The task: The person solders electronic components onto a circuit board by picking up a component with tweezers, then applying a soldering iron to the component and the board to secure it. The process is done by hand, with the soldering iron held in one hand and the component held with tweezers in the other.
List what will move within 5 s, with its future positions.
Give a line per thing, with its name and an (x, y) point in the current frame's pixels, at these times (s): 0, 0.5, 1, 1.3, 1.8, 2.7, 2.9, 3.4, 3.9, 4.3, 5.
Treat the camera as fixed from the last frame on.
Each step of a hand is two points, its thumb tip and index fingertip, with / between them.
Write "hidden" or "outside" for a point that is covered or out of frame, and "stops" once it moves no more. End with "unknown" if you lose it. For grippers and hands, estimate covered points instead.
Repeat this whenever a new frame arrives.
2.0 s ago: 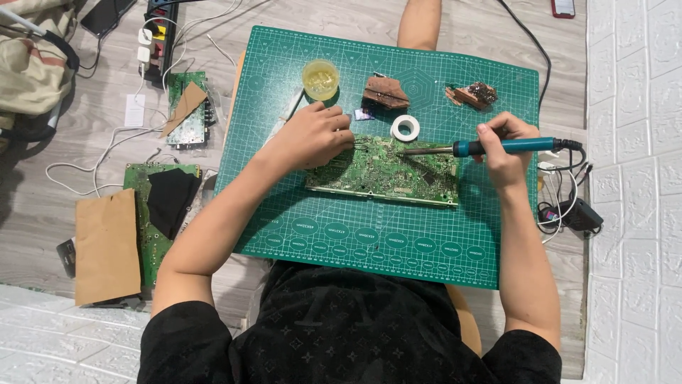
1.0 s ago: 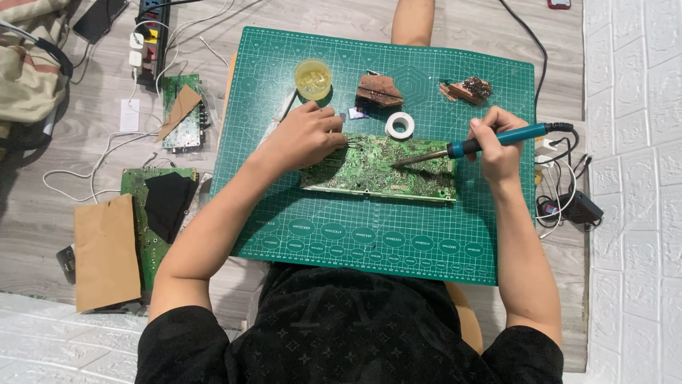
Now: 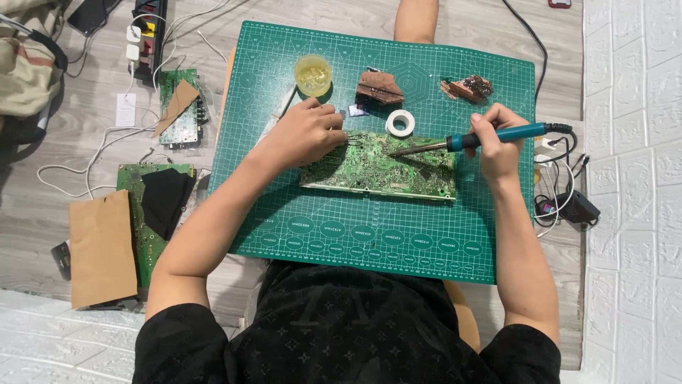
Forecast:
teal-handled soldering iron: (472, 140) (474, 142) (474, 141) (478, 140) (481, 138) (490, 137) (495, 133) (497, 131) stops
right hand: (474, 113)/(477, 135) (474, 113)/(478, 136) (474, 114)/(479, 138) (483, 112)/(486, 135) (487, 109)/(488, 133) (497, 109)/(500, 131) (502, 105)/(503, 127) (512, 93)/(503, 119) (504, 95)/(501, 120) (506, 100)/(516, 91) (511, 99)/(525, 81)

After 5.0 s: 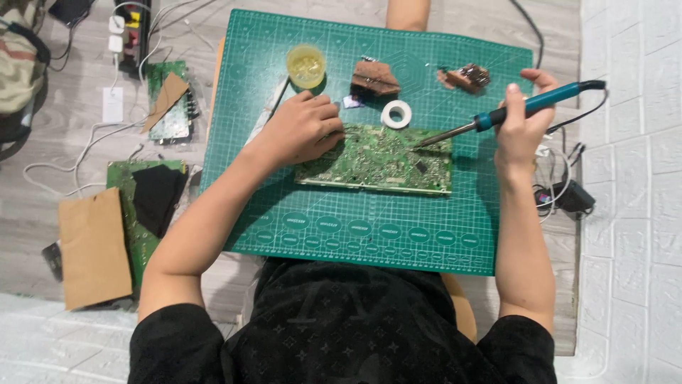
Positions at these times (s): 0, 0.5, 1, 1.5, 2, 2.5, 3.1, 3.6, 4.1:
right hand: (512, 87)/(526, 68) (513, 84)/(525, 68) (513, 89)/(528, 70) (514, 89)/(525, 75) (515, 90)/(526, 74) (514, 90)/(525, 75) (513, 92)/(522, 77) (512, 93)/(519, 79) (513, 93)/(518, 82)

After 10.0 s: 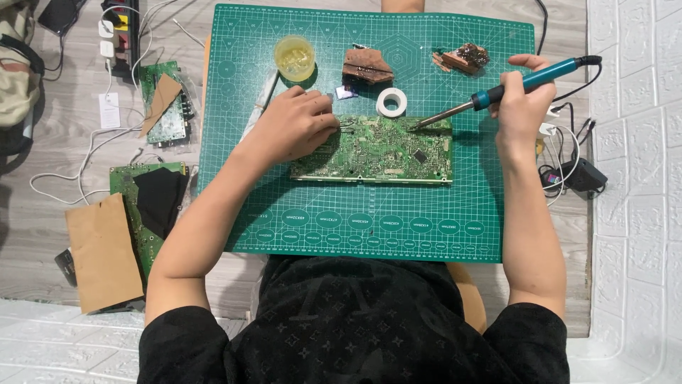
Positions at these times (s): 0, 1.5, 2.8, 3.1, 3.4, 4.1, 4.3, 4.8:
teal-handled soldering iron: (497, 93) (495, 94) (488, 100) (487, 102) (475, 110) (466, 116) stops
left hand: (332, 127)/(330, 122) (332, 126)/(330, 122) (333, 133)/(341, 122) (343, 130)/(346, 120) (370, 148)/(368, 124) (373, 150)/(367, 139) (370, 147)/(365, 140) (369, 141)/(364, 139)
right hand: (508, 78)/(513, 61) (506, 73)/(510, 63) (507, 72)/(504, 78) (504, 74)/(502, 82) (492, 82)/(491, 89) (485, 84)/(475, 98) stops

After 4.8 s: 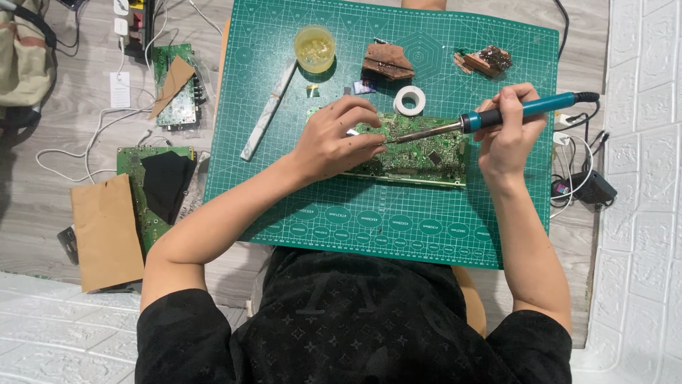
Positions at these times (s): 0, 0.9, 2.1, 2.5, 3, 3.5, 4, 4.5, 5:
teal-handled soldering iron: (488, 117) (486, 117) (502, 112) (492, 115) (489, 114) (503, 110) (518, 104) stops
right hand: (510, 86)/(498, 101) (509, 87)/(496, 102) (527, 82)/(513, 96) (514, 82)/(503, 98) (510, 83)/(499, 99) (521, 82)/(520, 91) (543, 76)/(535, 88) (544, 71)/(537, 83) (544, 73)/(540, 81)

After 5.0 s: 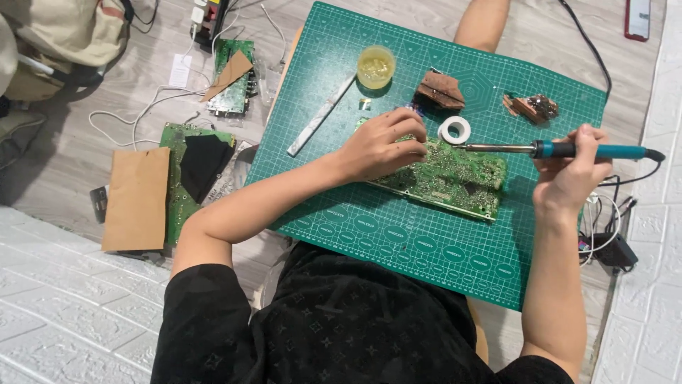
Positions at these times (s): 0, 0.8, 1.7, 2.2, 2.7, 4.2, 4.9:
teal-handled soldering iron: (561, 150) (564, 152) (574, 152) (577, 148) (583, 146) (583, 140) (588, 142)
left hand: (427, 155)/(419, 151) (428, 156)/(423, 149) (376, 72)/(375, 82) (296, 101)/(290, 67) (290, 127)/(269, 91) (339, 59)/(341, 30) (333, 49)/(331, 19)
right hand: (587, 129)/(582, 136) (590, 131)/(582, 138) (604, 133)/(594, 138) (605, 128)/(596, 137) (616, 126)/(604, 134) (611, 120)/(598, 131) (618, 122)/(605, 131)

